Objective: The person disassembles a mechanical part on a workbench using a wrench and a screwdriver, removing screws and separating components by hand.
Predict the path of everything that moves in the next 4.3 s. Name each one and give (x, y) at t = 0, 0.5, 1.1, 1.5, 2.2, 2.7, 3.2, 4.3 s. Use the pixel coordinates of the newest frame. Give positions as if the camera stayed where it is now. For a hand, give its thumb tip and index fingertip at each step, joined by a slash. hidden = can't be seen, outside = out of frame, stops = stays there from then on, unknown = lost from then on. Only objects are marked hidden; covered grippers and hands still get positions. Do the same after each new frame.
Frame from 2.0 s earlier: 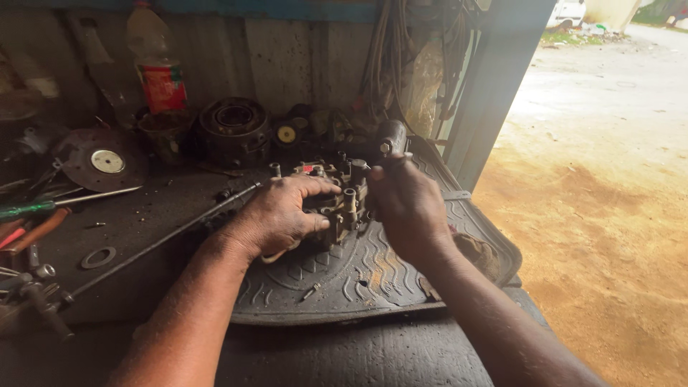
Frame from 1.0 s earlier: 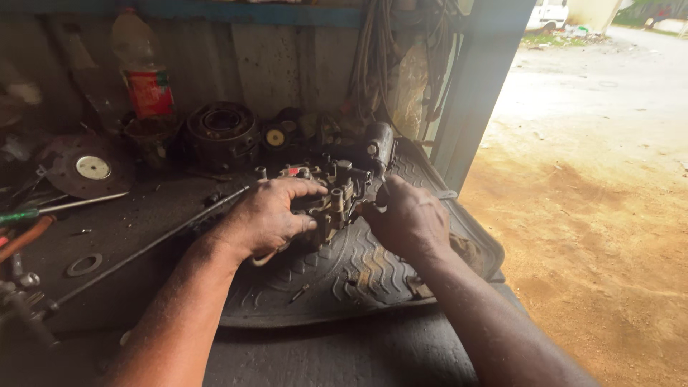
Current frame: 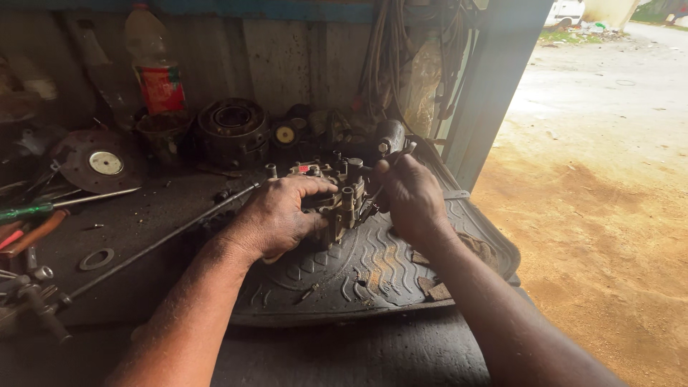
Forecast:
steel combination wrench: (385, 182) (334, 226) (327, 272) (321, 265) (381, 186) (351, 202) (402, 170) (298, 248)
left hand: (326, 227)/(332, 189) (321, 225)/(331, 189) (326, 223)/(334, 187) (323, 221)/(330, 186) (322, 225)/(333, 186) (321, 226)/(329, 189) (320, 213)/(328, 187) (336, 221)/(326, 213)
right hand: (378, 161)/(375, 177) (337, 242)/(330, 238) (305, 299)/(304, 273) (313, 291)/(316, 275) (392, 151)/(379, 168) (341, 203)/(342, 207) (407, 166)/(387, 170) (308, 265)/(303, 245)

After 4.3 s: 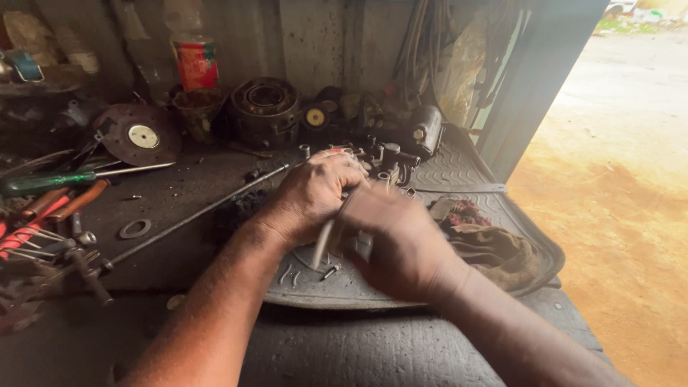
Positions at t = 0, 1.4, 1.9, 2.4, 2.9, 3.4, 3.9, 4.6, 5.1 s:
steel combination wrench: (335, 231) (422, 160) (404, 172) (432, 154) (330, 214) (426, 164) (337, 213) (409, 174) (468, 160)
left hand: (371, 207)/(360, 199) (360, 210)/(366, 196) (355, 211)/(364, 199) (357, 210)/(367, 197) (364, 213)/(369, 200) (357, 212)/(366, 197) (356, 213)/(359, 199) (356, 209)/(369, 196) (374, 215)/(377, 202)
right hand: (344, 249)/(341, 229) (412, 156)/(394, 160) (406, 152)/(389, 160) (422, 144)/(405, 162) (354, 199)/(359, 206) (427, 144)/(412, 156) (340, 239)/(348, 228) (437, 142)/(421, 149) (459, 153)/(469, 167)

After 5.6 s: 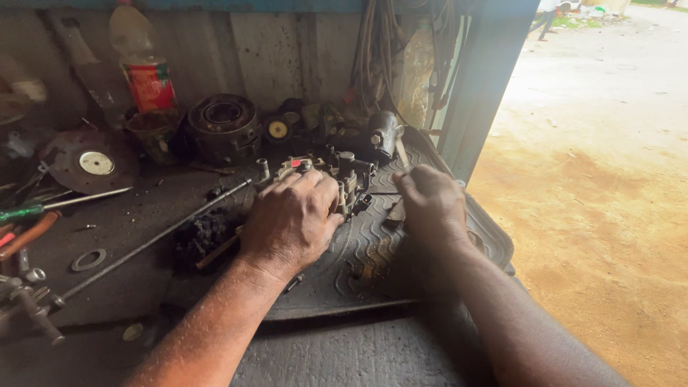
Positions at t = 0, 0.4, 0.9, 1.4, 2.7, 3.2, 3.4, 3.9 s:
steel combination wrench: (406, 167) (416, 165) (415, 166) (405, 171) (405, 180) (403, 181) (402, 181) (401, 162)
left hand: (339, 217)/(327, 204) (331, 213)/(326, 206) (336, 213)/(332, 207) (320, 216)/(329, 216) (326, 207)/(332, 209) (332, 213)/(333, 211) (341, 218)/(332, 206) (349, 259)/(346, 237)
right hand: (395, 174)/(410, 195) (406, 170)/(419, 191) (402, 172)/(419, 191) (394, 176)/(413, 193) (386, 184)/(407, 201) (386, 183)/(407, 200) (386, 186)/(408, 203) (385, 176)/(392, 193)

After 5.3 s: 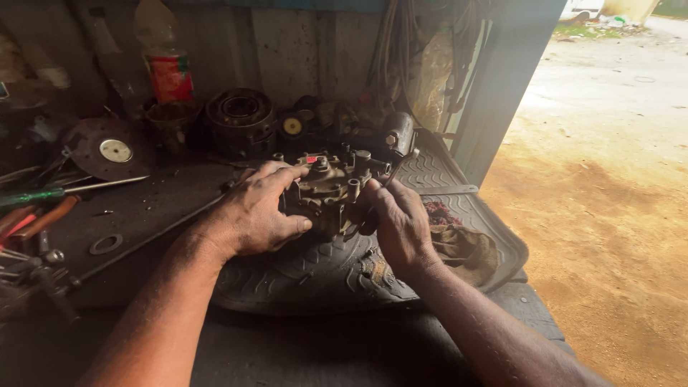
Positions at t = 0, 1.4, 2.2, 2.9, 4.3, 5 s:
steel combination wrench: (382, 188) (304, 279) (387, 190) (326, 220) (390, 192) (304, 239)
right hand: (373, 181)/(359, 196) (284, 308)/(289, 290) (393, 165)/(376, 182) (313, 236)/(304, 233) (399, 164)/(382, 183) (305, 254)/(303, 250)

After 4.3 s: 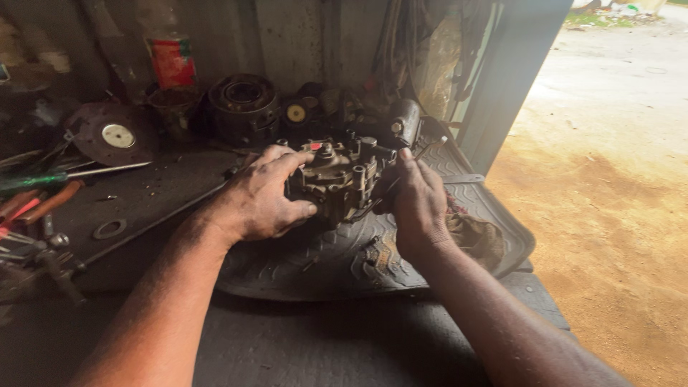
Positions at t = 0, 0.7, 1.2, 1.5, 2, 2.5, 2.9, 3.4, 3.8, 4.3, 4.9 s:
steel combination wrench: (398, 180) (312, 225) (393, 174) (326, 203) (400, 175) (319, 232) (380, 208) (371, 212) (369, 212) (371, 217) (371, 222)
left hand: (309, 211)/(304, 155) (308, 211)/(306, 155) (300, 182)/(304, 153) (304, 171)/(304, 148) (310, 171)/(304, 156) (313, 170)/(308, 152) (316, 175)/(307, 155) stops
right hand: (407, 152)/(389, 171) (313, 240)/(311, 236) (403, 148)/(384, 163) (325, 215)/(322, 218) (416, 140)/(396, 158) (295, 261)/(303, 248) (356, 209)/(368, 212) (352, 211)/(357, 201) (351, 208)/(364, 208) (359, 211)/(364, 210) (365, 215)/(371, 220)

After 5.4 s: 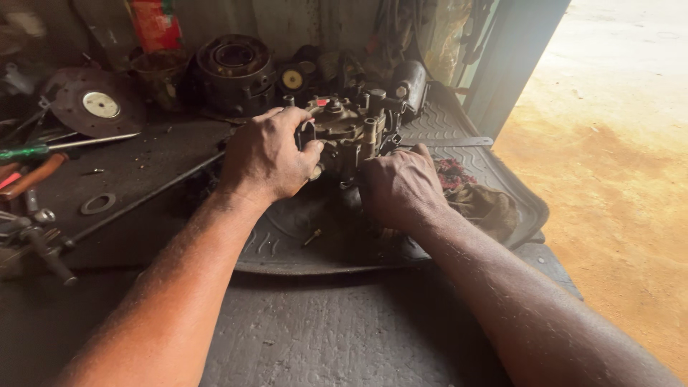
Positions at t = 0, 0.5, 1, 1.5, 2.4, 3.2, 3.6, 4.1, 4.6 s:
steel combination wrench: (375, 187) (376, 181) (377, 179) (377, 186) (417, 134) (437, 79) (418, 78) (402, 86) (348, 168)
left hand: (319, 146)/(306, 119) (318, 147)/(306, 120) (319, 147)/(307, 122) (318, 147)/(306, 119) (321, 146)/(309, 119) (336, 171)/(341, 125) (338, 171)/(338, 121) stops
right hand: (368, 182)/(369, 188) (364, 179)/(372, 183) (360, 177)/(367, 174) (368, 182)/(371, 190) (409, 134)/(394, 124) (410, 77)/(409, 77) (406, 74)/(397, 84) (390, 88)/(383, 97) (340, 163)/(335, 162)

